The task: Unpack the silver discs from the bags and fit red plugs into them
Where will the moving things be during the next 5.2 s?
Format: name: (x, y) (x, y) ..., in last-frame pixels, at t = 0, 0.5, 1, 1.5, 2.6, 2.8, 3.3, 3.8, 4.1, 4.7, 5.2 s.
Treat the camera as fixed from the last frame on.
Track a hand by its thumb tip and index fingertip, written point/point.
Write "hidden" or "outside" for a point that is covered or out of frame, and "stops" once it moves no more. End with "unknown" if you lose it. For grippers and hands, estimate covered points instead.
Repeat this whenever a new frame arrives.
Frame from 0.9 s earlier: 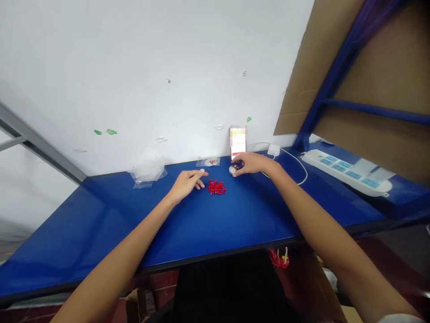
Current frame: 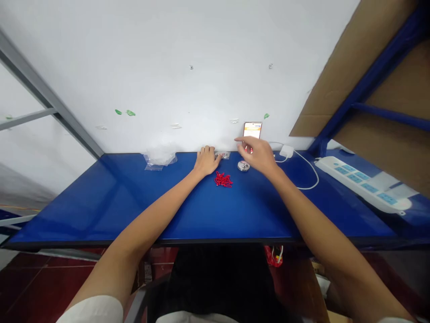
silver disc plate: (224, 155) (224, 155) (222, 156) (212, 158) (219, 152) (212, 159) (195, 151) (196, 156) (195, 158) (198, 157) (211, 156)
silver ring-shaped disc: hidden hidden (226, 157) (215, 161) (223, 154) (218, 160) (200, 151) (204, 159) (204, 160) (203, 160) (218, 158)
small clear plastic bag: (223, 155) (220, 157) (223, 155) (214, 157) (220, 154) (217, 158) (227, 140) (214, 153) (169, 141) (156, 174) (156, 174)
left hand: (222, 156)/(216, 152) (220, 156)/(216, 153) (219, 156)/(216, 150) (208, 155)/(209, 151) (207, 148)/(217, 154) (211, 149)/(219, 157) (205, 150)/(202, 149) (208, 160)/(205, 155) (208, 161)/(205, 156) (207, 160)/(205, 154) (218, 158)/(219, 155)

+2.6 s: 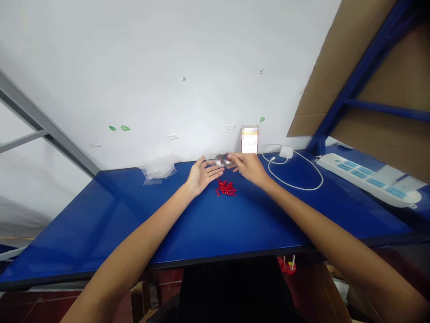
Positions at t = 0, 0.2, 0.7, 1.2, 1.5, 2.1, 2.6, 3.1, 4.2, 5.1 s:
silver disc plate: (220, 161) (214, 168) (194, 161) (196, 165) (196, 167) (198, 166) (212, 165) hidden hidden (212, 175)
silver ring-shaped disc: (224, 161) (219, 167) (199, 159) (204, 166) (203, 168) (203, 168) (219, 165) (228, 162) (221, 169) (224, 165)
small clear plastic bag: (221, 161) (219, 166) (228, 147) (216, 161) (168, 151) (155, 187) stops
left hand: (206, 156)/(217, 161) (210, 156)/(220, 163) (204, 157)/(201, 156) (209, 168)/(204, 162) (208, 168)/(205, 163) (207, 167)/(204, 161) (219, 165)/(219, 161) (207, 171)/(215, 171) (218, 169)/(218, 168) (221, 167)/(220, 168)
right hand: (227, 156)/(223, 158) (227, 155)/(224, 160) (243, 140)/(237, 143) (222, 151)/(220, 152) (170, 142)/(169, 145) (218, 161)/(212, 157) (222, 167)/(222, 164) (227, 160)/(234, 163) (221, 167)/(218, 166) (224, 171)/(221, 162)

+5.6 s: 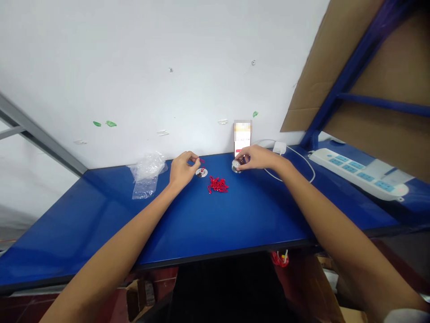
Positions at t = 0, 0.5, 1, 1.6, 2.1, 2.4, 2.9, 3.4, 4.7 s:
silver disc plate: (202, 172) (202, 172) (202, 172) (204, 173) (203, 172) (204, 161) (209, 161) (212, 164) (215, 176)
small red plug: (201, 161) (203, 162) (207, 163) (206, 161) (204, 160) (204, 159) (211, 158) (217, 159) (233, 143)
left hand: (197, 161)/(199, 161) (201, 162)/(202, 162) (202, 162)/(204, 163) (207, 167)/(208, 170) (203, 171)/(205, 170) (207, 161)/(206, 161) (212, 160)/(208, 159) (216, 163)/(216, 157) (218, 183)/(223, 172)
right hand: (239, 170)/(237, 164) (239, 175)/(236, 167) (228, 162)/(227, 158) (223, 168)/(217, 164) (225, 168)/(217, 164) (222, 167)/(215, 165) (216, 162)/(211, 155) (219, 164)/(217, 163) (239, 147)/(236, 145)

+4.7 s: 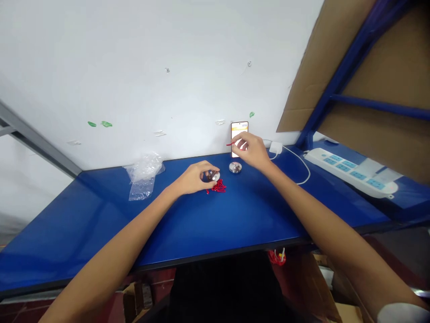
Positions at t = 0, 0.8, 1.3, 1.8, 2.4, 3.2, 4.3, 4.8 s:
silver disc: (235, 169) (235, 169) (235, 169) (235, 169) (235, 169) (235, 169) (233, 169) (222, 168)
silver disc plate: (212, 176) (209, 167) (209, 164) (213, 162) (238, 155) (236, 164) (233, 167) (223, 166)
small red plug: (230, 144) (224, 162) (215, 158) hidden hidden hidden hidden hidden
left hand: (215, 183)/(220, 172) (212, 173)/(214, 164) (211, 171)/(212, 159) (210, 171)/(216, 156) (211, 168)/(208, 152) (210, 170)/(208, 157) (209, 171)/(206, 161) (206, 167)/(202, 161)
right hand: (235, 147)/(232, 146) (229, 160)/(227, 162) (218, 171)/(213, 161) (209, 169)/(210, 156) (233, 163)/(231, 155) (235, 174)/(234, 168) (236, 174)/(234, 169) (225, 173)/(224, 168)

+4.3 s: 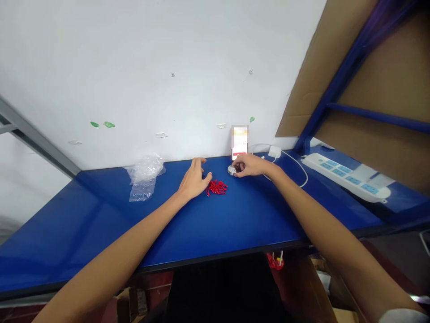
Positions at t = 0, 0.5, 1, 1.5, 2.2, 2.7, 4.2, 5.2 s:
silver disc: (233, 171) (223, 171) (214, 169) stops
silver disc plate: (233, 170) (223, 169) (214, 168) stops
right hand: (236, 176)/(234, 171) (226, 176)/(224, 170) (217, 174)/(216, 169) (216, 174)/(216, 167) (215, 173)/(214, 167) (214, 173)/(213, 167) (219, 174)/(213, 161) (216, 169)/(213, 162)

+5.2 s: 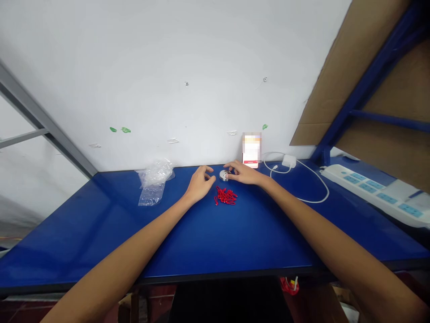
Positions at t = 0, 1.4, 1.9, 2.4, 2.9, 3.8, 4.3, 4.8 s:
right hand: (225, 177)/(223, 169) (226, 168)/(222, 170) (221, 178)/(214, 170) (223, 179)/(213, 173) (223, 178)/(218, 175) (228, 176)/(225, 174) (226, 174)/(227, 174) (224, 170)/(225, 171)

